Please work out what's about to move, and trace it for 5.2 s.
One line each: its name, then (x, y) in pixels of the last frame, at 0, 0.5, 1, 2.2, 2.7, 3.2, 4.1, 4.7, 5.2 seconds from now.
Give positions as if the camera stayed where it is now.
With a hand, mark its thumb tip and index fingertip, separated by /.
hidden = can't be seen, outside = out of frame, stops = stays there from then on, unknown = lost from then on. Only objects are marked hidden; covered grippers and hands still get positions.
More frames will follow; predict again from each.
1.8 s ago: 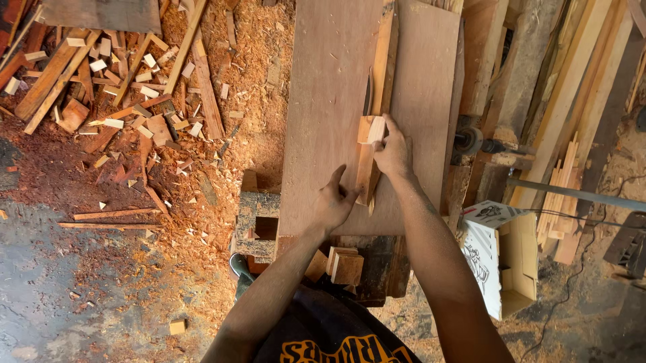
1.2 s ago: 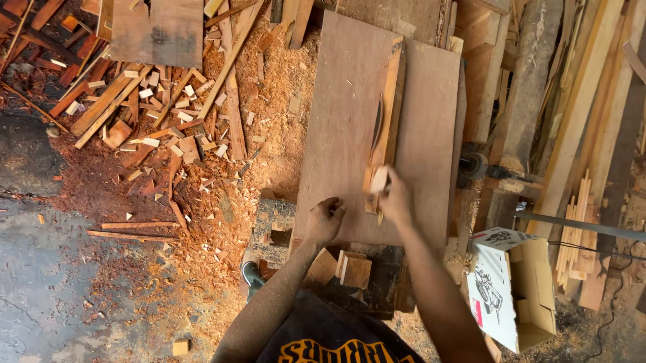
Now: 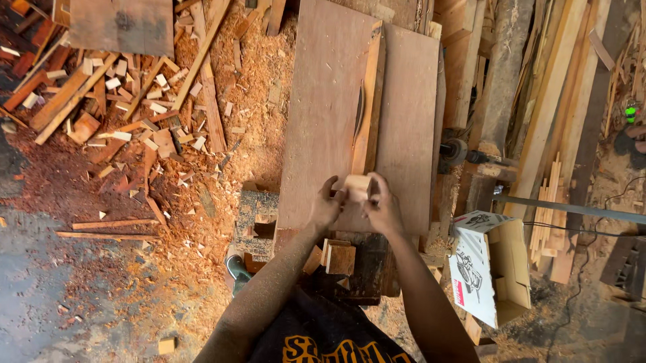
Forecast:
small wooden block with pale bevelled faces: (357, 188) (358, 147) (356, 117) (347, 213) (331, 112) (332, 191) (356, 145) (361, 120) (352, 229)
left hand: (344, 193)/(337, 180) (360, 185)/(352, 157) (347, 201)/(340, 179) (344, 207)/(346, 206) (326, 110)/(325, 111) (326, 183)/(326, 181) (359, 184)/(351, 152) (325, 209)/(323, 195) (321, 226)/(332, 209)
right hand: (363, 200)/(371, 172) (363, 155)/(371, 132) (362, 123)/(371, 99) (357, 218)/(356, 188) (370, 232)/(372, 221) (351, 214)/(358, 185) (360, 153)/(369, 129) (358, 130)/(371, 106) (362, 243)/(369, 215)

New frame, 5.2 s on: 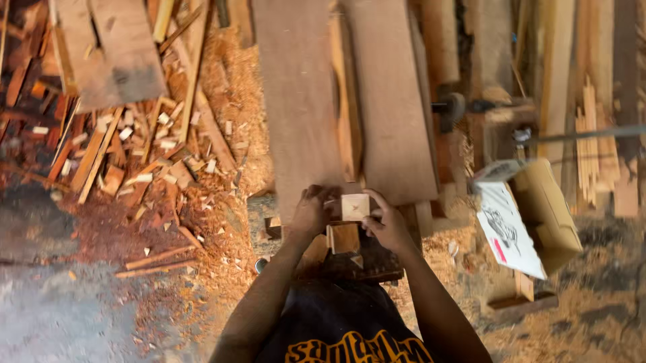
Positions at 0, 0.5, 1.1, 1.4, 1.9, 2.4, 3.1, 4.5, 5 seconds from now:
small wooden block with pale bevelled faces: (354, 207) (523, 221) hidden hidden hidden hidden hidden hidden hidden
small wooden block with orange and cream faces: (345, 238) (345, 238) (349, 233) (348, 214) (344, 166) (340, 132) (331, 98) (341, 196) (350, 167)
left hand: (326, 211)/(332, 192) (276, 198)/(277, 195) (329, 247)/(321, 224) (338, 219)/(341, 215) (331, 184)/(328, 174) (342, 170)/(331, 146) (323, 184)/(310, 167) (338, 192)/(343, 185) (334, 184)/(335, 174)
right hand: (364, 217)/(365, 189) (510, 231)/(532, 235) (356, 255)/(355, 212) (357, 237)/(361, 199) (346, 178)/(350, 148) (345, 142)/(345, 111) (339, 106)/(337, 77) (351, 211)/(352, 175) (355, 179)/(356, 149)

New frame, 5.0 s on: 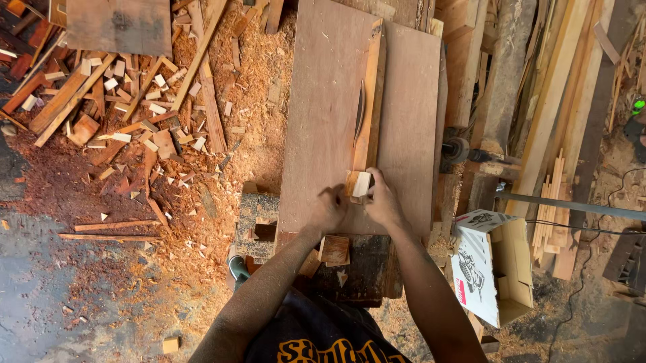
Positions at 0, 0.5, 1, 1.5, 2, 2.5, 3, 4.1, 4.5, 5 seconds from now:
small wooden block with orange and cream faces: (358, 185) (359, 138) (364, 120) (350, 192) (361, 224) (357, 217) (354, 202) (359, 127) (361, 135) (349, 194)
left hand: (341, 198)/(344, 187) (354, 170)/(345, 143) (332, 181)/(318, 157) (325, 202)/(316, 188) (347, 222)/(342, 215) (333, 212)/(330, 208) (345, 198)/(344, 181) (346, 208)/(341, 187) (327, 222)/(320, 204) (310, 211)/(302, 197)
right hand: (364, 198)/(371, 169) (367, 152)/(374, 122) (371, 133)/(379, 105) (354, 207)/(358, 178) (358, 238)/(378, 210) (351, 234)/(378, 216) (364, 217)/(369, 186) (359, 137)/(375, 110) (359, 136)/(374, 120) (348, 206)/(356, 182)

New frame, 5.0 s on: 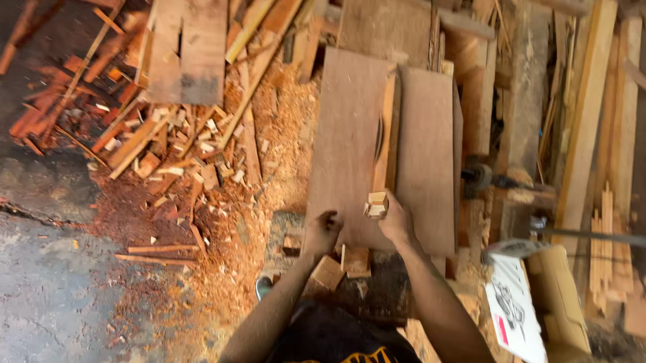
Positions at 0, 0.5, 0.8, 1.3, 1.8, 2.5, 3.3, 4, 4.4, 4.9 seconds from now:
small wooden block with orange and cream faces: (376, 205) (389, 227) (358, 218) (367, 230) (383, 187) (390, 143) (348, 176) (371, 231) (456, 263) (547, 288)
left hand: (340, 220)/(333, 209) (350, 220)/(358, 214) (357, 225)/(364, 218) (367, 224)/(375, 221) (379, 212)/(372, 188) (356, 220)/(354, 203) (345, 172)/(343, 170) (348, 214)/(348, 214) (356, 234)/(365, 221) (349, 237)/(344, 223)
right hand: (376, 216)/(383, 194) (397, 246)/(417, 222) (367, 241)/(382, 228) (380, 237)/(378, 207) (385, 188)/(391, 165) (388, 141)/(398, 121) (399, 229)/(415, 204) (403, 247)/(405, 230) (492, 263)/(496, 256) (447, 277)/(448, 277)

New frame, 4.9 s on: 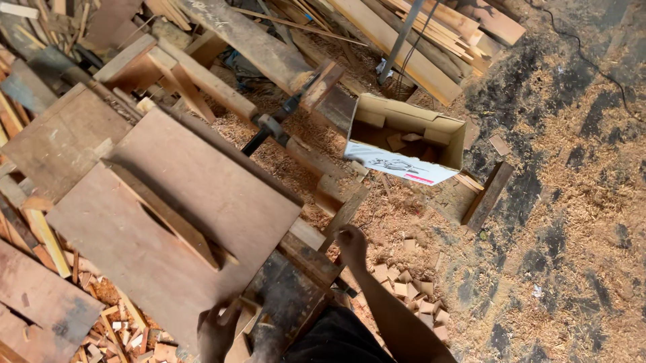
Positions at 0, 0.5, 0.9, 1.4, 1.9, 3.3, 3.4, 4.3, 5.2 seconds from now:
small orange-brown wooden block: (247, 315) (247, 315) (247, 315) (227, 311) (212, 274) (151, 220) (151, 217) (236, 281) (222, 288)
left hand: (238, 307)/(227, 301) (224, 285)/(220, 290) (188, 342)/(184, 333) (221, 323)/(222, 313) (209, 285)/(217, 281) (180, 298)/(160, 290) (181, 304)/(162, 295) (222, 302)/(223, 298) (216, 283)/(223, 270)
right hand: (334, 231)/(337, 228) (299, 217)/(299, 211) (260, 297)/(246, 273) (235, 323)/(203, 305) (208, 292)/(194, 263) (154, 225)/(134, 205) (154, 221)/(135, 202) (237, 299)/(225, 268) (220, 304)/(192, 282)

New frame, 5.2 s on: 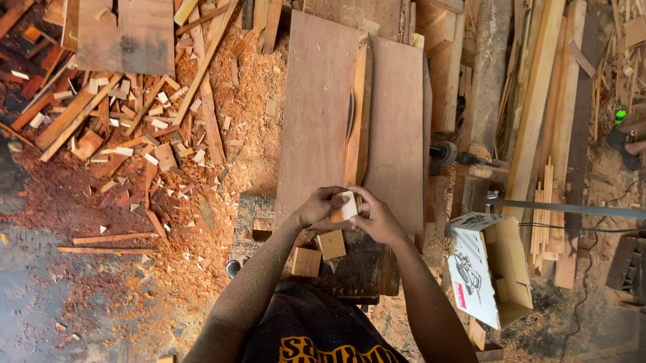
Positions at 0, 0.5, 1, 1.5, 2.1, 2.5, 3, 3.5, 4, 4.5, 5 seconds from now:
small orange-brown wooden block: (344, 206) (351, 154) (354, 121) (354, 123) (351, 220) (350, 214) (356, 148) (358, 131) (358, 141) (355, 210) (352, 205)
left hand: (347, 199)/(349, 194) (350, 192)/(338, 161) (337, 171)/(321, 149) (314, 189)/(305, 179) (345, 216)/(348, 217) (339, 203)/(340, 200) (334, 181)/(334, 177) (305, 180)/(306, 176) (303, 206)/(303, 202) (344, 204)/(351, 209) (328, 205)/(330, 197)
right hand: (352, 219)/(351, 186) (355, 166)/(362, 138) (360, 131)/(368, 105) (361, 134)/(365, 110) (359, 230)/(368, 207) (355, 223)/(360, 197) (359, 158)/(370, 132) (363, 136)/(373, 113) (363, 148)/(370, 122) (370, 219)/(378, 204) (359, 216)/(363, 188)

